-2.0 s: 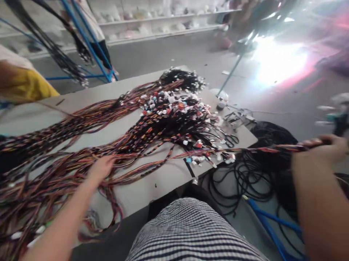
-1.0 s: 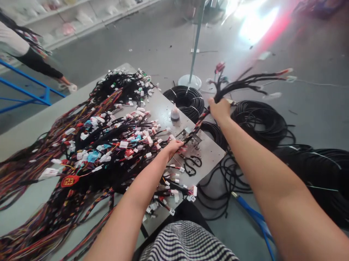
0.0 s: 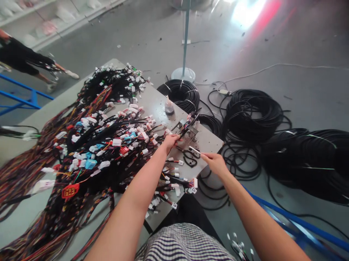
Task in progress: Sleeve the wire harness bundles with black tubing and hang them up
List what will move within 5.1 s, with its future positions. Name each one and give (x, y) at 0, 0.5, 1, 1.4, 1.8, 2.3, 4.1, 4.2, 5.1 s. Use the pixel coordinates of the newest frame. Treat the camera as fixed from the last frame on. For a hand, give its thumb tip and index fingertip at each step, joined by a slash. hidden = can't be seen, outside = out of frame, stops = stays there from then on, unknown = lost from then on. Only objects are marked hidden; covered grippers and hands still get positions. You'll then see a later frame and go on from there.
wire harness with connectors: (182, 133) (181, 132) (182, 133) (182, 135) (183, 137) (184, 137) (146, 197) (147, 200) (137, 188)
L-shaped metal pin: (195, 151) (195, 150) (190, 144) (182, 138) stops
left hand: (181, 135)/(181, 137) (182, 134)/(181, 138) (181, 136)/(181, 138) (178, 132)/(180, 141) (177, 129)/(181, 141) (179, 128)/(182, 140) unknown
right hand: (198, 154)/(196, 155) (200, 156)/(197, 155) (196, 148)/(194, 155) (185, 134)/(184, 137) (195, 126)/(193, 124) (189, 126)/(191, 129) (135, 196)/(135, 205) (134, 198)/(135, 205) (162, 238)/(163, 243)

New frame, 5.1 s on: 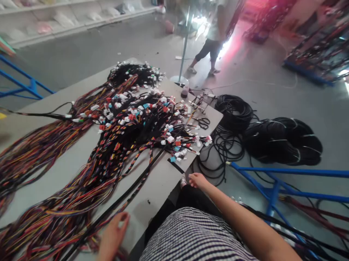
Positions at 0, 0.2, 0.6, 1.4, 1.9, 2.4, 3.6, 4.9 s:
wire harness with connectors: (155, 159) (155, 159) (155, 159) (155, 159) (155, 159) (155, 159) (176, 125) (183, 130)
coiled black tubing: (213, 95) (213, 95) (213, 95) (213, 95) (212, 116) (254, 89) (227, 77) (215, 77)
left hand: (126, 218)/(126, 218) (168, 189)/(167, 193) (209, 147)/(207, 152) unknown
right hand: (191, 175)/(193, 177) (203, 163)/(204, 165) (222, 149)/(222, 150) (215, 146)/(214, 147) (201, 143)/(202, 144) (238, 131)/(235, 137) (218, 98)/(215, 99) (201, 104)/(201, 105)

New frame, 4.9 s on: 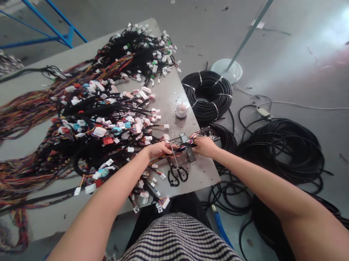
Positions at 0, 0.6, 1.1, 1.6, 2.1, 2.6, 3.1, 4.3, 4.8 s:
wire harness with connectors: (176, 146) (179, 149) (173, 163) (174, 158) (174, 151) (183, 142) (180, 142) (200, 138) (190, 143)
L-shaped metal pin: (174, 155) (174, 155) (174, 155) (174, 155) (174, 155) (174, 155) (182, 193) (166, 187) (166, 187)
coiled black tubing: (221, 138) (215, 140) (211, 141) (213, 145) (215, 151) stops
left hand: (173, 154)/(181, 150) (168, 141)/(174, 156) (149, 176)/(146, 176) (142, 177)/(142, 181) (142, 170)/(138, 176) (171, 154)/(167, 160) (177, 144)/(180, 153) (179, 150)/(173, 156) (179, 149)/(172, 157)
right hand: (193, 147)/(194, 147) (194, 148)/(194, 149) (200, 147)/(201, 149) (198, 149)/(196, 150) (201, 137)/(196, 143) (197, 134)/(198, 142) (177, 194)/(179, 205) (221, 105)/(222, 113) (204, 118)/(204, 128)

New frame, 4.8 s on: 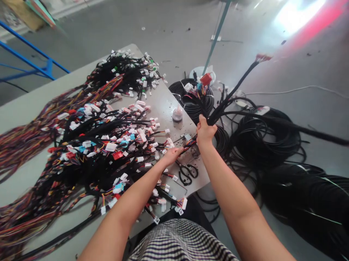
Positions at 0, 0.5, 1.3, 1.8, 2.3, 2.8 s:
wire harness with connectors: (190, 144) (190, 143) (189, 143) (186, 146) (186, 145) (174, 147)
black scissors: (187, 172) (187, 172) (187, 172) (187, 172) (185, 172) (193, 180)
left hand: (185, 147)/(180, 157) (184, 144)/(181, 155) (183, 143)/(180, 154) (184, 142)/(183, 151) (184, 148)/(181, 152) (174, 140)/(172, 155)
right hand: (201, 114)/(203, 122) (200, 123)/(201, 124) (205, 116)/(200, 123) (202, 122)/(199, 125) (186, 177)/(190, 171) (188, 176)/(188, 187)

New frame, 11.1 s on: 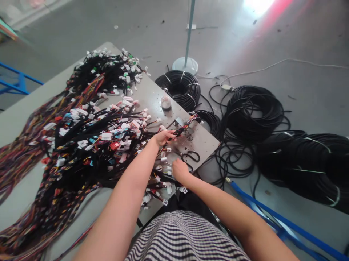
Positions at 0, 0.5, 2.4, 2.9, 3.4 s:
wire harness with connectors: (179, 131) (178, 131) (177, 129) (177, 127) (186, 122)
L-shaped metal pin: (171, 167) (174, 163) hidden (177, 135) (177, 135)
left hand: (174, 137)/(180, 134) (175, 134)/(179, 133) (170, 127)/(173, 136) (168, 123)/(171, 131) (203, 144)/(202, 146)

